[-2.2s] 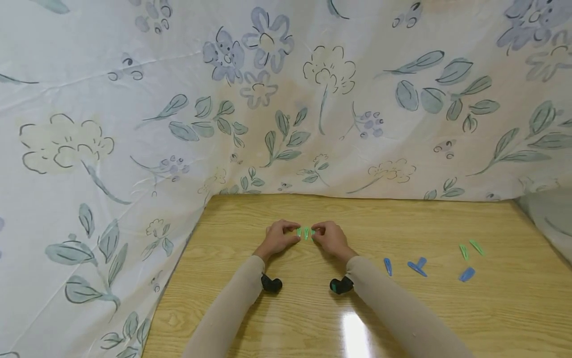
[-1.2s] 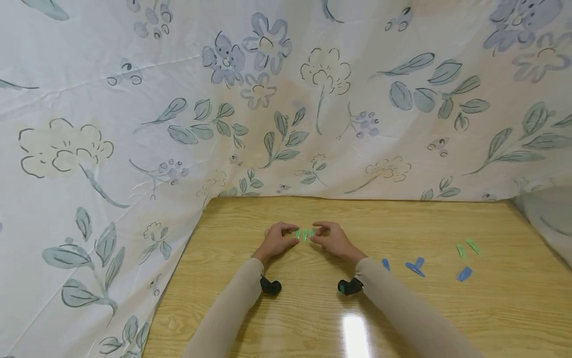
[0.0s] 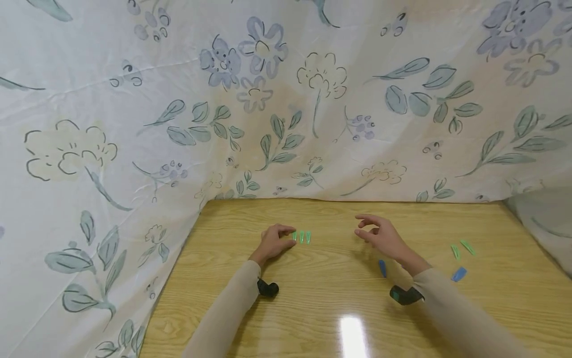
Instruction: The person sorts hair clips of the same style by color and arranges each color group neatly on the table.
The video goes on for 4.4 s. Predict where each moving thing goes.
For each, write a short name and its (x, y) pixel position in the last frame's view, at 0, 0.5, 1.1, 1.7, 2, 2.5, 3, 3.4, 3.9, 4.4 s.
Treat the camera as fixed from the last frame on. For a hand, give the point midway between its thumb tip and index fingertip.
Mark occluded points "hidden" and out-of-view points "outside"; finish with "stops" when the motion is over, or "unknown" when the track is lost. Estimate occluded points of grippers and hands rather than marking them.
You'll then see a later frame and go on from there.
green snap hair clip: (455, 253) (455, 253) (455, 253) (455, 253) (455, 253) (453, 252) (450, 249) (445, 246) (427, 240) (402, 237)
right hand: (358, 224) (388, 229) (426, 234) (452, 241) (459, 247) (458, 251) (454, 250) (447, 246) (430, 238) (406, 235)

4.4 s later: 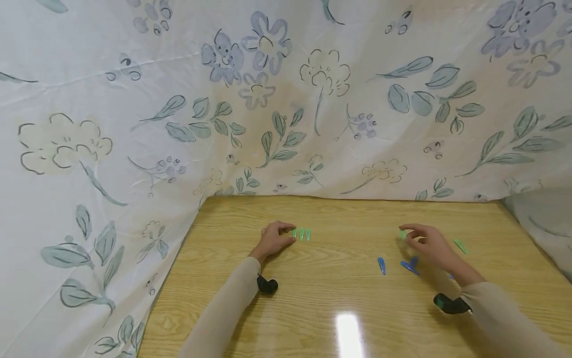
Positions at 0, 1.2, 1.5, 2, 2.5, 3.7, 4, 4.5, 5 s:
green snap hair clip: (403, 236) (354, 239) (342, 240) (328, 238) (317, 236) stops
right hand: (406, 234) (357, 237) (346, 239) (330, 237) (319, 235) stops

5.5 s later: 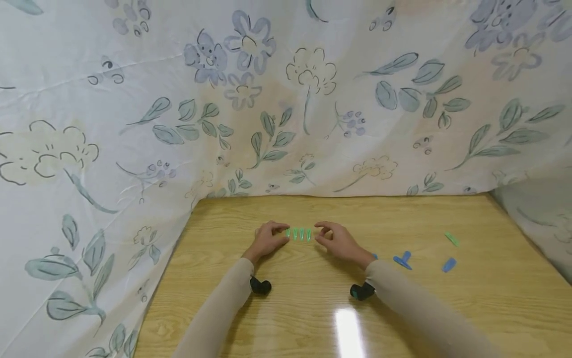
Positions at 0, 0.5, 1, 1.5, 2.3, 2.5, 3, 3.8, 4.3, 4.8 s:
green snap hair clip: (451, 240) (451, 240) (451, 240) (451, 240) (451, 240) (451, 239) (451, 239) (450, 238) (448, 240) (442, 232)
right hand: (316, 232) (331, 232) (343, 231) (363, 230) (403, 225) (413, 224) (437, 223) (456, 238) (454, 240) (446, 232)

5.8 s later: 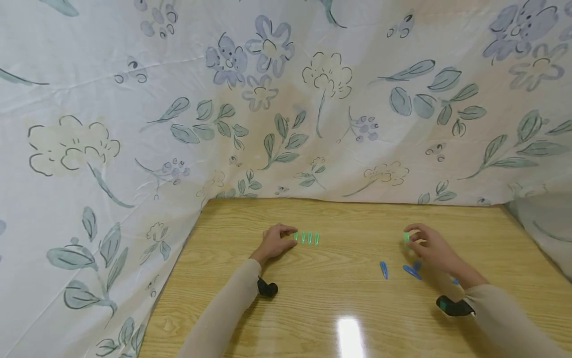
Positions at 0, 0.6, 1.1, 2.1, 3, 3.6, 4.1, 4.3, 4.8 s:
green snap hair clip: (407, 237) (382, 232) (361, 233) (329, 239) (324, 236) stops
right hand: (410, 237) (384, 232) (363, 233) (331, 238) (326, 236) stops

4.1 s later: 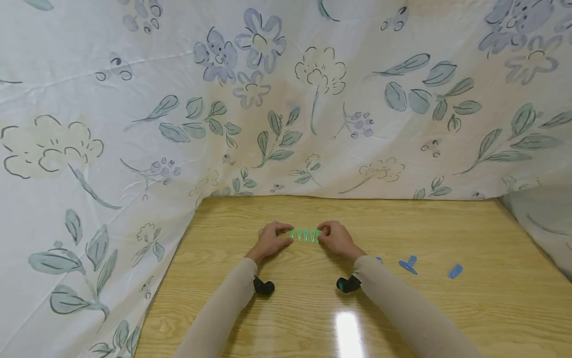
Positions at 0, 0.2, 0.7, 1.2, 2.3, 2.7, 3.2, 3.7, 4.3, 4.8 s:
right hand: (321, 234) (322, 234) (322, 233) (321, 231) (322, 231) (327, 227) (335, 230) (344, 230) (352, 230) (360, 230)

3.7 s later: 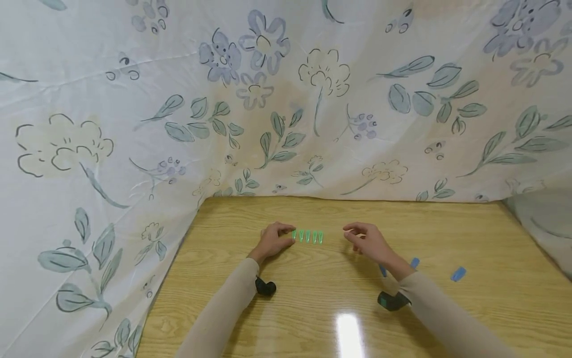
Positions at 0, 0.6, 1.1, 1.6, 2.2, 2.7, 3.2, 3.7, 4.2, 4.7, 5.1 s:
left hand: (298, 235) (298, 235) (297, 232) (293, 227) (304, 227) (323, 235) (338, 250) (353, 258) (361, 256) (376, 263) (386, 268)
right hand: (347, 232) (354, 231) (363, 232) (376, 233) (398, 236) (419, 243) (428, 254) (417, 266) (414, 269) stops

